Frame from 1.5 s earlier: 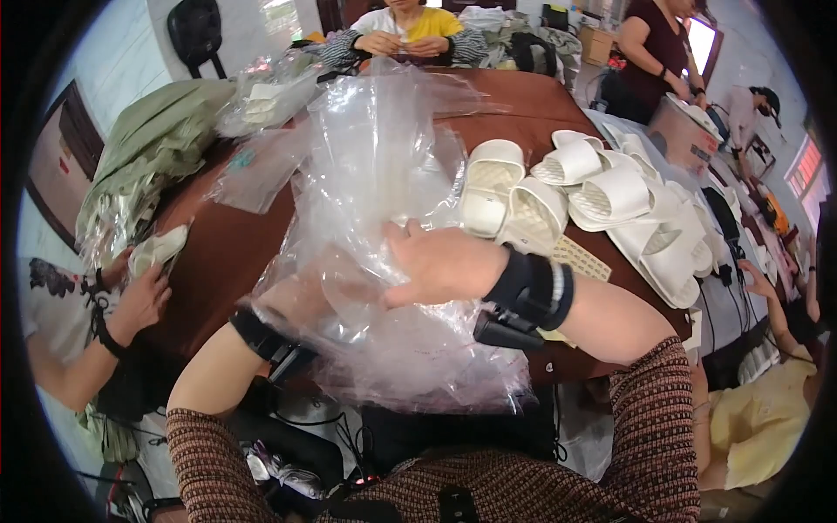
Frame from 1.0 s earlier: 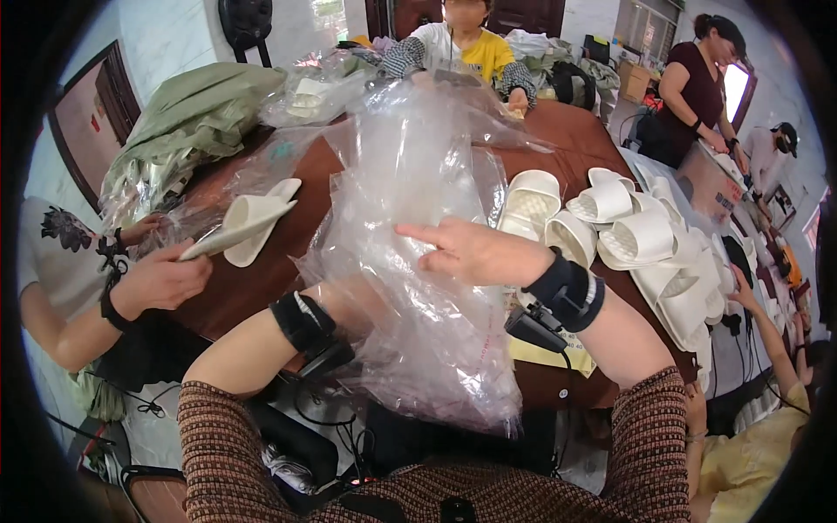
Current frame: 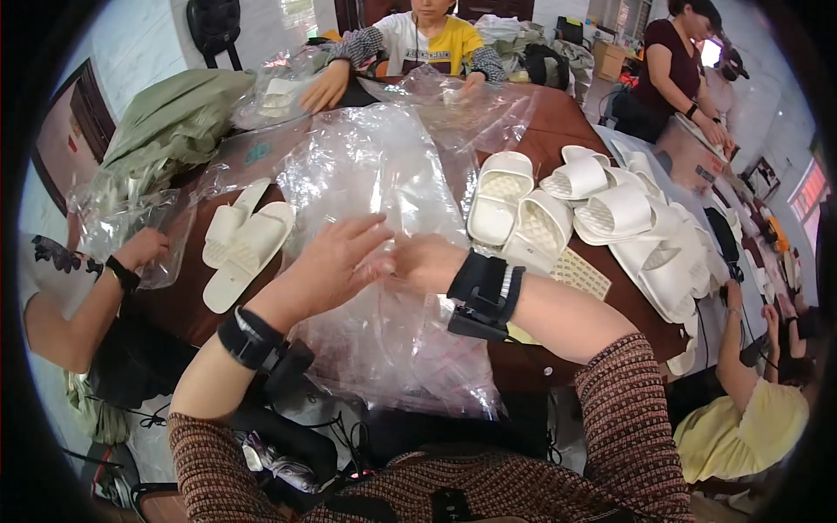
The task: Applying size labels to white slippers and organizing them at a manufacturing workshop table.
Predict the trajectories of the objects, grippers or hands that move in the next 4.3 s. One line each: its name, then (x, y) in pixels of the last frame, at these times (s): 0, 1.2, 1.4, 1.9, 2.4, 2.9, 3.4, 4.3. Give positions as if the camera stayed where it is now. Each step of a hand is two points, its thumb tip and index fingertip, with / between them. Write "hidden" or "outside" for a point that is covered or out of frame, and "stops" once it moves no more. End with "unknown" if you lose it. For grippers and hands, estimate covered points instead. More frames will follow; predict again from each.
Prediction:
stack of clear plastic bags: (382, 261) (376, 253) (376, 253) (376, 253) (376, 253) (371, 248) (363, 252) (539, 164)
single clear plastic bag: (455, 170) (448, 181) (445, 178) (437, 199) (390, 181) hidden hidden hidden
left hand: (377, 267)/(387, 230) (352, 303)/(354, 254) (351, 302)/(353, 254) (351, 299)/(351, 249) (349, 296)/(346, 249) (351, 296)/(349, 248) (347, 296)/(351, 244) (324, 283)/(328, 245)
right hand: (390, 279)/(390, 270) (468, 187)/(481, 184) (465, 187)/(477, 181) (430, 171)/(430, 168) (401, 199)/(402, 191) (389, 207)/(392, 215) (387, 228)/(379, 222) (606, 138)/(596, 139)

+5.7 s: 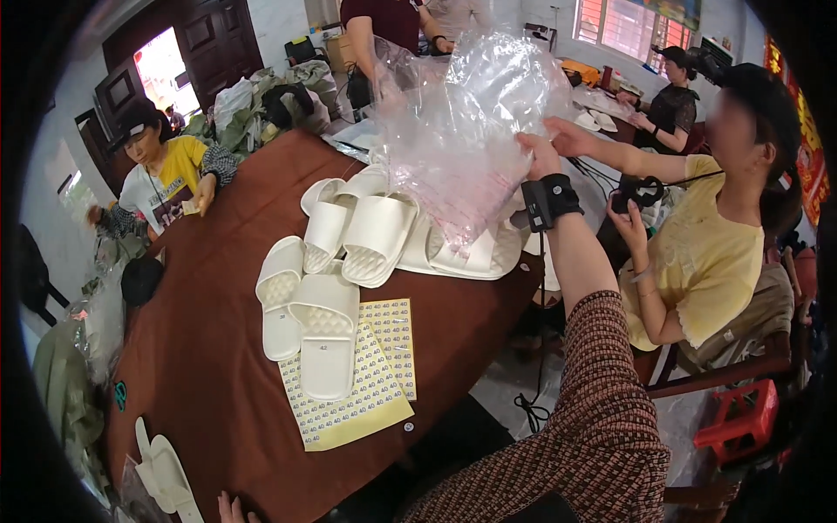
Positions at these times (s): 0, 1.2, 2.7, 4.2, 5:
white slipper: (174, 481) (174, 481) (218, 435) (234, 392) (278, 400)
white slipper: (148, 468) (148, 468) (148, 468) (252, 446) (204, 410)
left hand: (247, 510)/(235, 497) (237, 521)/(215, 509) (192, 441)/(180, 410) (259, 480)/(223, 452) (223, 463)/(213, 453)
right hand: (519, 134)/(515, 133) (586, 290)/(548, 270) (410, 419)/(403, 400) (275, 371)/(258, 357) (309, 353)/(283, 319)

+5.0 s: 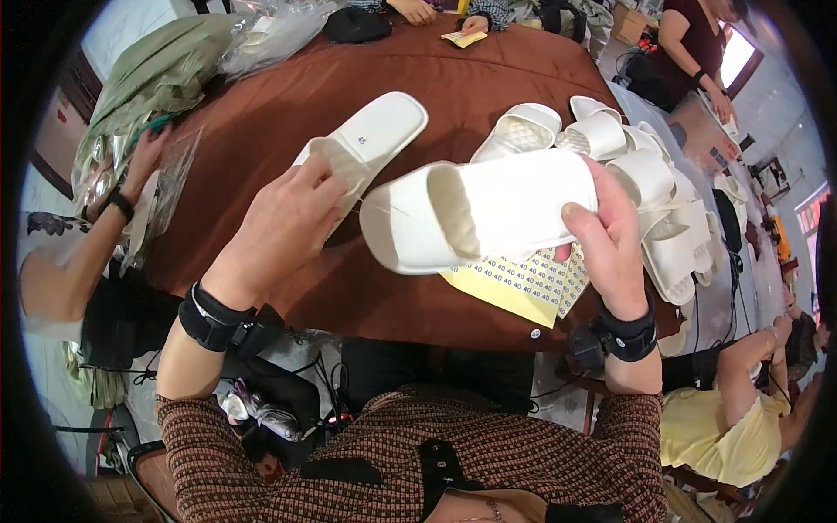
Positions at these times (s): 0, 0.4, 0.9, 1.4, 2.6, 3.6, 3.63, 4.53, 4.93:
white slipper: (477, 209) (395, 268) (373, 287) (378, 285) (337, 224) stops
white slipper: (356, 154) (399, 153) (392, 211) (369, 210) (376, 206) (414, 235) stops
left hand: (334, 210)/(338, 193) (341, 210)/(351, 195) (330, 228)/(341, 224) (333, 253)/(341, 243) (333, 245)/(349, 231) (385, 297)/(428, 274) (389, 303)/(435, 281) (414, 385)/(433, 372) (377, 286)/(381, 262)
right hand: (566, 205)/(560, 160) (473, 250)/(453, 219) (469, 277)/(454, 249) (485, 305)/(472, 290) (533, 294)/(518, 278) (496, 234)/(478, 214) (491, 223)/(471, 201) (420, 321)/(410, 315) (416, 256)/(407, 246)

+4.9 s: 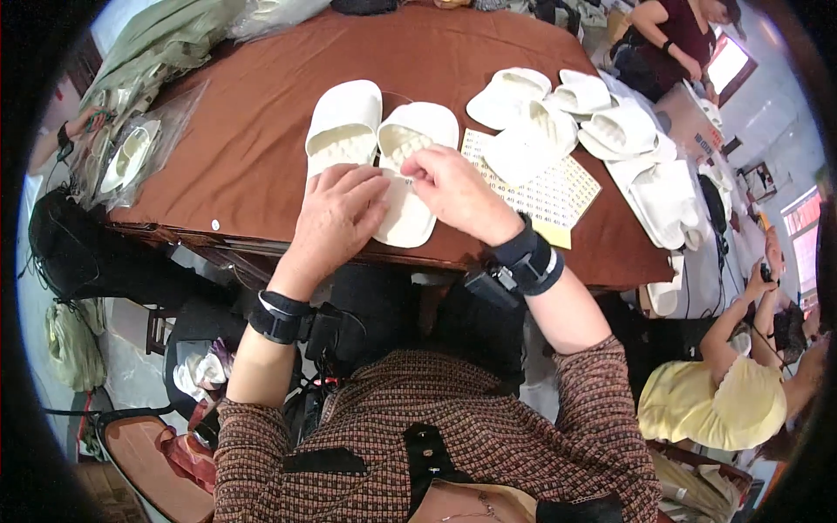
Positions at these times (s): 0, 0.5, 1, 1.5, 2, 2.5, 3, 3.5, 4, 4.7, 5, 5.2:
white slipper: (621, 132) (621, 132) (621, 132) (621, 132) (621, 132) (621, 132) (621, 132) (621, 132) (594, 122) (569, 105) (541, 114) (521, 112)
left hand: (376, 205)/(382, 181) (382, 203)/(385, 182) (382, 204)/(385, 181) (383, 204)/(386, 181) (382, 205)/(386, 180) (382, 205)/(384, 182) (378, 209)/(381, 185) (442, 199)/(449, 166) (507, 217)/(517, 189) (506, 217)/(518, 188) (507, 216)/(517, 187) (508, 209)/(521, 179)
right hand: (416, 176)/(408, 168) (420, 176)/(412, 172) (417, 180)/(417, 169) (417, 176)/(417, 169) (419, 173)/(419, 171) (419, 177)/(418, 174) (431, 166)/(430, 160) (514, 184)/(519, 164) (622, 143)/(630, 117) (605, 150)/(614, 118) (589, 159)/(593, 130) (585, 172)/(585, 144)

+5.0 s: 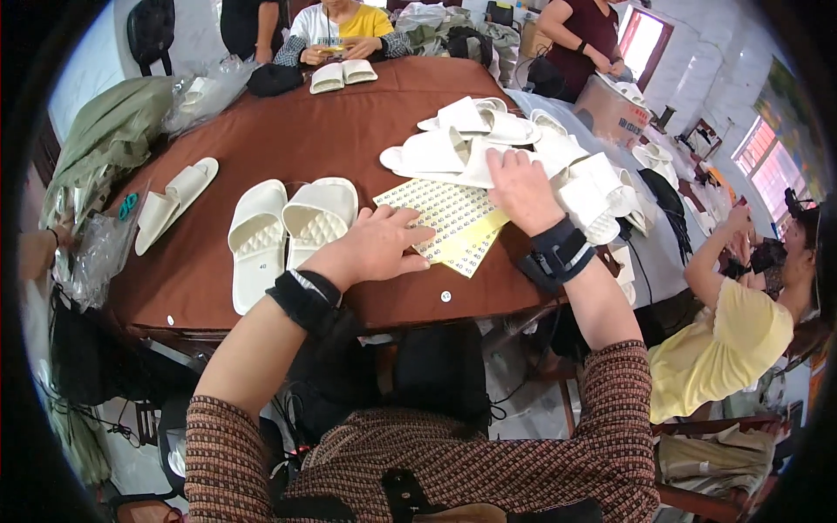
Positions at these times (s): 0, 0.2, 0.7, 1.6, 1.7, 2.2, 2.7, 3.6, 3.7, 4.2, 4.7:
white slipper: (438, 156) (417, 160) (405, 162) stops
left hand: (421, 264)/(428, 234) (416, 259)/(424, 226) (296, 278)/(298, 267) (303, 280)/(301, 269) (303, 281)/(301, 269) (302, 281)/(300, 270) (309, 267)/(314, 259) (312, 259)/(315, 253) (312, 258)/(315, 253) (310, 253)/(311, 252) (310, 249)/(308, 247)
right hand: (497, 184)/(493, 155) (493, 199)/(485, 172) (354, 235)/(353, 230) (325, 257)/(323, 247) (324, 261)/(322, 249) (326, 257)/(325, 248) (337, 254)/(332, 247) (340, 253)/(331, 246) (340, 254)/(331, 245) (340, 251)/(331, 241) (323, 252)/(322, 235)

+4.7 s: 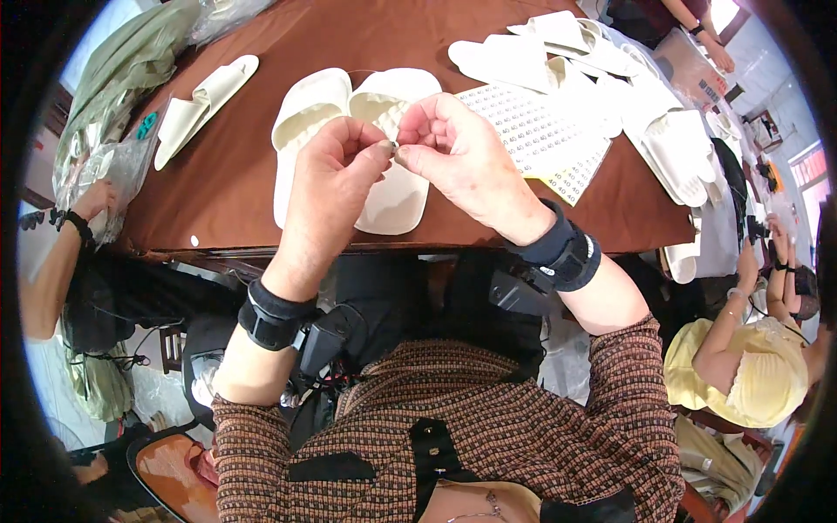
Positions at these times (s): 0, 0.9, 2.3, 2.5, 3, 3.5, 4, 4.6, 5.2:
small round size sticker: (394, 149) (394, 157) (407, 172) (407, 172) hidden hidden hidden hidden (407, 173)
left hand: (384, 147)/(381, 146) (385, 156)/(388, 159) (374, 206)/(397, 181) (373, 206)/(395, 181) (317, 192)/(328, 171) (272, 173)/(276, 162) stops
right hand: (401, 153)/(401, 131) (404, 158)/(397, 130) (414, 142)/(401, 128) (420, 153)/(405, 142) (413, 204)/(401, 184) (414, 210)/(392, 199) (424, 199)/(403, 178) (427, 197)/(412, 187) (413, 109)/(406, 84)

